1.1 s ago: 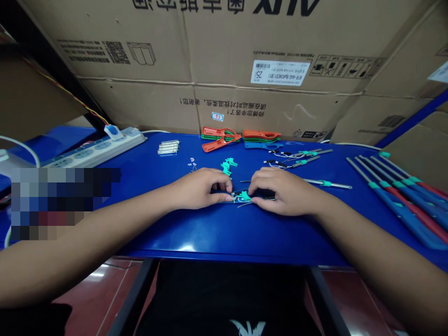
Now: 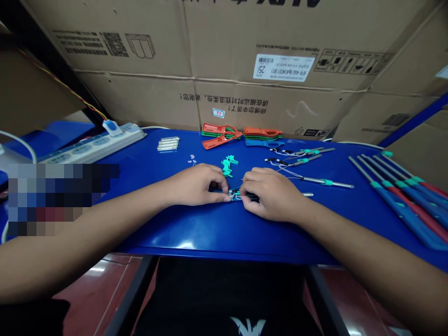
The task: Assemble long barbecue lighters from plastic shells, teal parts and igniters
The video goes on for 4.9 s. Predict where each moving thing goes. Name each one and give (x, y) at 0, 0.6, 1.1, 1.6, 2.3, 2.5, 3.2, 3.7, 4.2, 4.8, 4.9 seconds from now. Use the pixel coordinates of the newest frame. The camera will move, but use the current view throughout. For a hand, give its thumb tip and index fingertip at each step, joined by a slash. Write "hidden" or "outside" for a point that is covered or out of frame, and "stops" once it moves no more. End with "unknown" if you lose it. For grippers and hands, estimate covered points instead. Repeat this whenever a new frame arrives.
left hand: (230, 201)/(228, 196) (229, 205)/(228, 197) (230, 201)/(229, 195) (231, 199)/(229, 195) (232, 199)/(230, 196) (232, 199)/(230, 196) (232, 199)/(230, 196) (233, 199)/(231, 195) (229, 180)/(225, 182) (229, 192)/(229, 187) (228, 191)/(229, 186)
right hand: (245, 195)/(245, 199) (242, 196)/(243, 199) (243, 195)/(242, 199) (242, 195)/(241, 199) (242, 196)/(243, 201) (242, 196)/(242, 200) (241, 195)/(240, 199) (239, 194)/(237, 195) (242, 190)/(243, 193) (244, 197)/(238, 191) (244, 201)/(237, 192)

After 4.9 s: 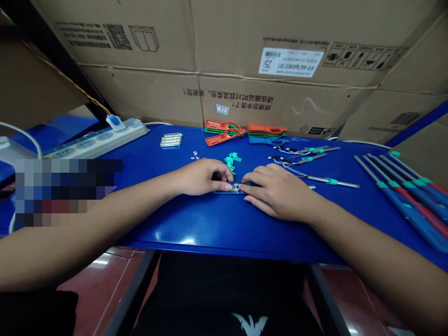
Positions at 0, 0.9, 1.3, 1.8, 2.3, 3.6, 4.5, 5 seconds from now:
blue lighter body with metal nozzle: (239, 190) (254, 191) (254, 192) (253, 193) (251, 193) (258, 192) (266, 193) (266, 193)
blue plastic cover shell: (265, 141) (265, 141) (265, 141) (265, 141) (265, 141) (265, 141) (270, 140) (255, 171)
left hand: (232, 189)/(232, 184) (231, 192)/(238, 187) (231, 191)/(242, 193) (231, 191)/(243, 191) (232, 191)/(241, 196) (229, 192)/(242, 193) (256, 143)/(254, 143) (240, 161)/(230, 166)
right hand: (247, 199)/(241, 190) (270, 195)/(260, 191) (261, 195)/(258, 197) (261, 197)/(259, 199) (261, 196)/(260, 198) (270, 190)/(266, 193) (293, 150)/(287, 154) (259, 178)/(252, 162)

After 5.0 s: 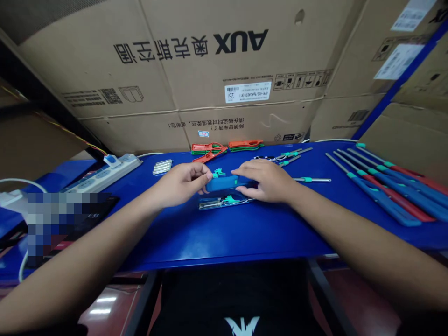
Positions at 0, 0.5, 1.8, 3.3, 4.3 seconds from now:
blue lighter body with metal nozzle: (235, 201) (226, 203) (223, 204) (232, 202) (236, 204)
blue plastic cover shell: (230, 183) (217, 199) (218, 201) (228, 204) (233, 205)
left hand: (217, 177)/(211, 182) (208, 179)/(205, 186) (217, 203)/(219, 199) (230, 205)/(231, 197) (231, 204)/(235, 197)
right hand: (239, 188)/(232, 175) (231, 203)/(221, 190) (231, 207)/(223, 195) (248, 204)/(246, 204) (251, 206)/(249, 206)

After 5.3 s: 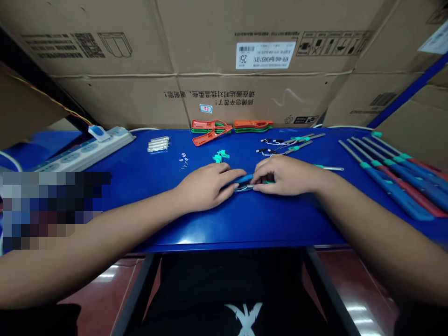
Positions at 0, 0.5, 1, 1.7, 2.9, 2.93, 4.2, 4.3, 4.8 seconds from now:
blue lighter body with metal nozzle: (245, 187) (246, 187) (245, 188) (245, 188) (237, 188) (238, 187) (231, 178) stops
blue plastic cover shell: (241, 180) (241, 183) (241, 184) (240, 187) (232, 190) (232, 190) (227, 179) stops
left hand: (235, 187)/(244, 175) (238, 190)/(245, 178) (239, 190)/(246, 179) (238, 195)/(246, 181) (227, 185)/(232, 181) (227, 185)/(232, 181) (221, 175)/(219, 173) (221, 175)/(223, 174) (220, 175)/(227, 174)
right hand: (256, 188)/(251, 190) (254, 186)/(254, 192) (252, 191)/(254, 191) (253, 190)/(252, 185) (247, 189)/(245, 188) (249, 184)/(248, 184) (243, 181)/(234, 178) (243, 182)/(233, 179) (240, 184)/(231, 182)

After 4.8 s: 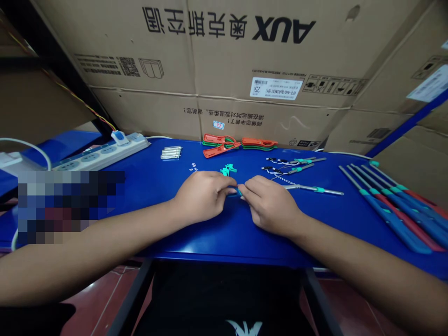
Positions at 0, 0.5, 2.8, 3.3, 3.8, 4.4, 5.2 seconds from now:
blue lighter body with metal nozzle: (238, 190) (224, 153) hidden hidden hidden hidden hidden
blue plastic cover shell: (236, 191) (229, 174) hidden hidden hidden hidden hidden
orange plastic lighter shell: (221, 149) (221, 149) (225, 142) (248, 209) (240, 202) stops
wired igniter tube with teal collar: (295, 170) (295, 170) (295, 170) (295, 170) (295, 170) (302, 163) (302, 170)
left hand: (230, 188)/(235, 188) (232, 158)/(226, 158) (220, 153)/(214, 147) (233, 216)/(233, 209) (228, 212)/(228, 203) (228, 209)/(230, 200) (228, 208)/(232, 200)
right hand: (247, 198)/(238, 196) (230, 195)/(245, 168) unknown

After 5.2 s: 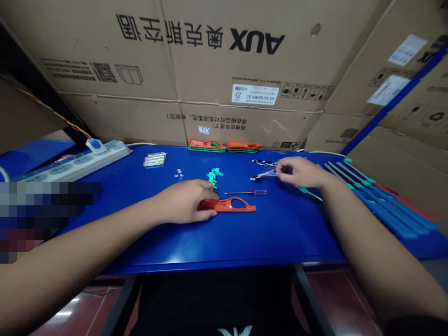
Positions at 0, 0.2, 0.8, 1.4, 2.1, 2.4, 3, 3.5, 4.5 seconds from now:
left hand: (215, 213)/(218, 204) (215, 213)/(220, 204) (214, 213)/(221, 202) (256, 183)/(257, 176) (254, 174)/(258, 172) (260, 180)/(250, 175) (259, 162)/(250, 170) (253, 170)/(253, 170) (255, 182)/(261, 179)
right hand: (277, 177)/(279, 178) (277, 178)/(279, 180) (273, 174)/(272, 177) (281, 185)/(285, 183) (278, 178)/(277, 179) (275, 184)/(276, 182) (284, 192)/(283, 191) (274, 181)/(273, 180) (282, 194)/(283, 190)

